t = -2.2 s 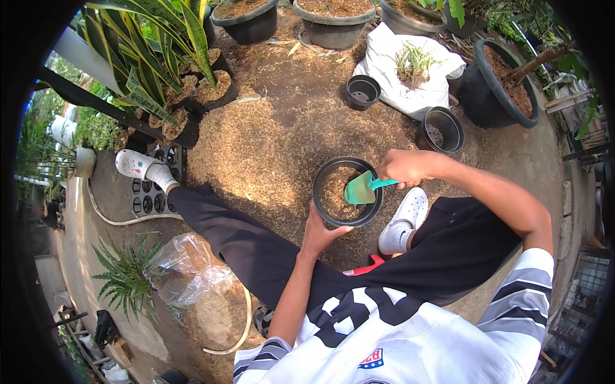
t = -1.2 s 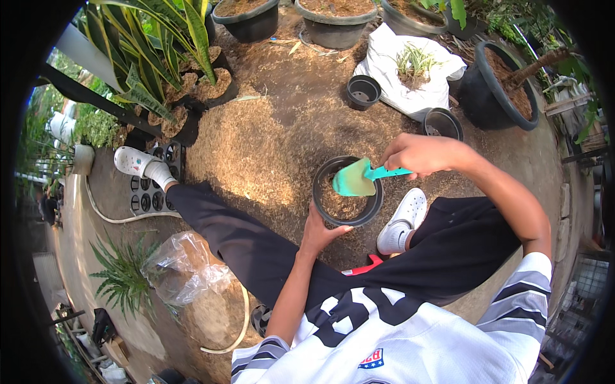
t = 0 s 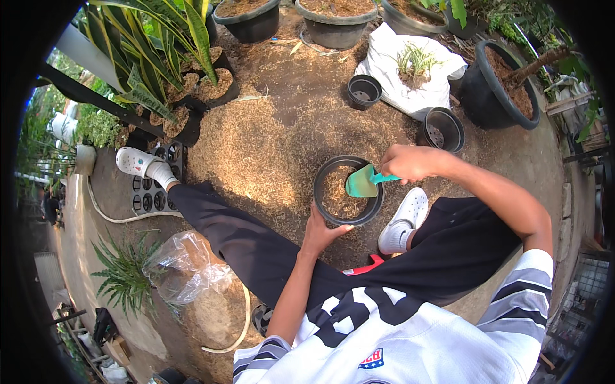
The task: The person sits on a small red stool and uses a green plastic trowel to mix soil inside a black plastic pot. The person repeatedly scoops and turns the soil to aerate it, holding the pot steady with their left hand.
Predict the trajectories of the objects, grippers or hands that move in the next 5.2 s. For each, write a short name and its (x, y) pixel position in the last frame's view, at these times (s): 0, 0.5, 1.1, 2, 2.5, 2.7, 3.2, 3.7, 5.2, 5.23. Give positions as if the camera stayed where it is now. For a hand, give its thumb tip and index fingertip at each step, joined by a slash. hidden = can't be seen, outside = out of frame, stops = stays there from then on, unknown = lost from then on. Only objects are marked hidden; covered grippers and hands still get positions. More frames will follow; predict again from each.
green plastic trowel: (372, 180) (365, 183) (371, 181) (365, 175) (367, 183) (366, 180) (364, 164) (356, 183) (365, 181) (365, 183)
left hand: (351, 228)/(321, 192) (351, 228)/(322, 193) (352, 229)/(323, 194) (352, 229)/(321, 192) (351, 228)/(322, 193) (351, 228)/(323, 194) (351, 229)/(321, 193) (352, 230)/(321, 193) (352, 232)/(309, 190) (352, 231)/(309, 190)
right hand: (385, 172)/(393, 179) (377, 176)/(380, 185) (384, 173)/(392, 181) (391, 163)/(387, 172) (380, 175)/(385, 184) (382, 170)/(384, 180) (394, 152)/(395, 164) (387, 192)/(376, 183) (395, 190)/(388, 184) (394, 193)/(388, 187)

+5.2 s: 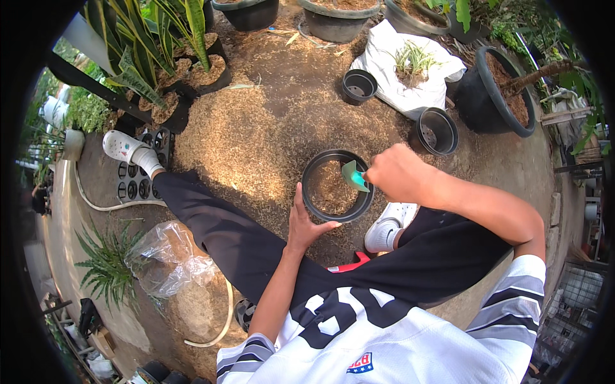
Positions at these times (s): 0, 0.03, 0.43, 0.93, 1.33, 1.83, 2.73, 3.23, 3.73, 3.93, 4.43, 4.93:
green plastic trowel: (357, 177) (356, 179) (354, 186) (355, 190) (352, 192) (353, 185) (356, 194) (351, 186) (344, 184) (347, 184) (350, 178) (358, 185)
right hand: (387, 188)/(380, 182) (385, 191)/(379, 185) (385, 197)/(379, 189) (388, 192)/(368, 184) (386, 195)/(367, 187) (385, 188)/(375, 181) (384, 201)/(375, 191) (379, 193)/(364, 181) (372, 193)/(360, 183) (376, 194)/(371, 186) (379, 189)/(375, 180) (384, 192)/(372, 182)

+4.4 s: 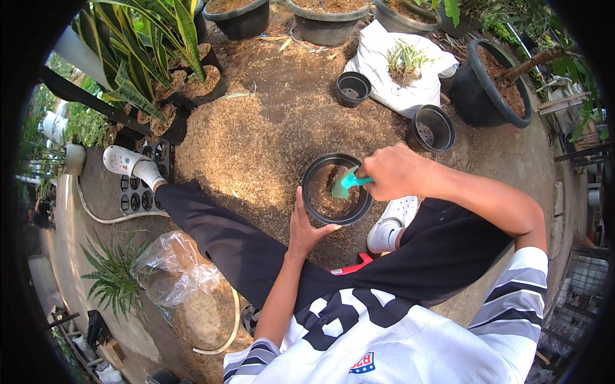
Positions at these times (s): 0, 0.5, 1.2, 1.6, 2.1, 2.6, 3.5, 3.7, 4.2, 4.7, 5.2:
green plastic trowel: (348, 180) (356, 186) (348, 191) (349, 195) (346, 187) (351, 191) (344, 182) (346, 188) (347, 197) (345, 191) (345, 196)
right hand: (377, 189)/(373, 181) (382, 192)/(370, 183) (378, 196)/(363, 188) (376, 199)/(367, 190) (374, 194)/(365, 185) (376, 194)/(365, 184) (371, 190)/(360, 182) (374, 194)/(365, 186) (377, 201)/(374, 191) (374, 201)/(374, 191) (372, 203)/(372, 194)

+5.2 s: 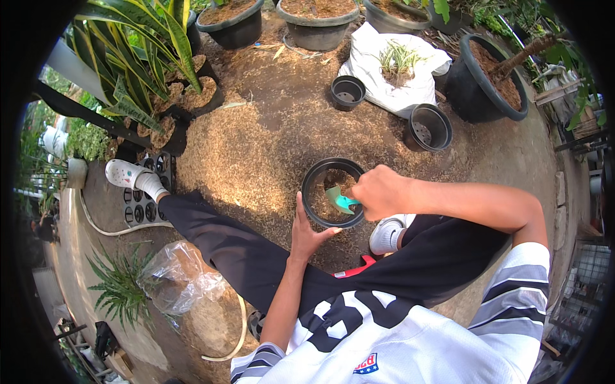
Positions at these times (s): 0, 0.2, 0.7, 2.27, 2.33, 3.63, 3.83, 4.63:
green plastic trowel: (342, 201) (341, 193) (346, 185) (348, 191) (347, 192) (342, 183) (358, 192) (346, 194)
right hand: (369, 205)/(369, 197) (370, 203)/(366, 194) (375, 193)/(373, 183) (366, 196)/(356, 185) (370, 199)/(360, 188) (366, 189)/(360, 178) (382, 199)/(384, 195) (368, 196)/(359, 190)

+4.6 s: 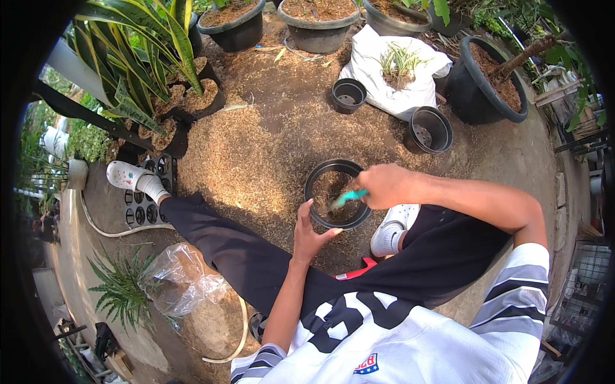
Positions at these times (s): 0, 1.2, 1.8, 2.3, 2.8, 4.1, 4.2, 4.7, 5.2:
green plastic trowel: (348, 197) (352, 201) (354, 197) (348, 192) (346, 213) (349, 195) (353, 188) (350, 201) (354, 201)
right hand: (370, 199)/(361, 192) (372, 200)/(366, 194) (378, 202)/(366, 194) (371, 194)/(364, 186) (374, 207)/(375, 205) (376, 200)/(375, 190) (376, 193)/(376, 183) (372, 198)/(377, 192) (376, 202)/(389, 202)

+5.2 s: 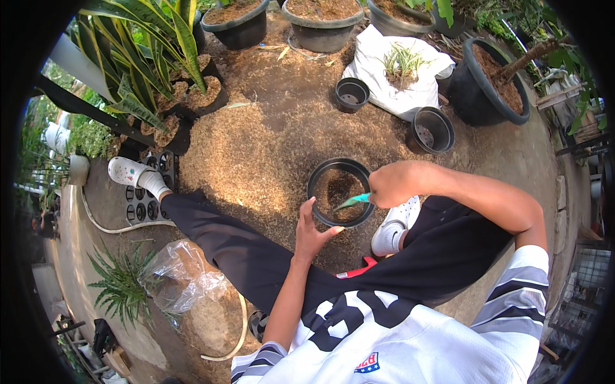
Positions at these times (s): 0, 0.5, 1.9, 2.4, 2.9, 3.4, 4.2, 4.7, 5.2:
green plastic trowel: (357, 200) (350, 186) (344, 180) (345, 198) (352, 209) (358, 201) (342, 187) (357, 196) (358, 205)
right hand: (379, 201)/(391, 201) (380, 191)/(383, 183) (373, 192)/(373, 188) (370, 203)/(366, 196) (380, 203)/(371, 200) (381, 191)/(377, 190) (371, 185)/(370, 184) (379, 188)/(381, 187) (382, 203)/(379, 196)

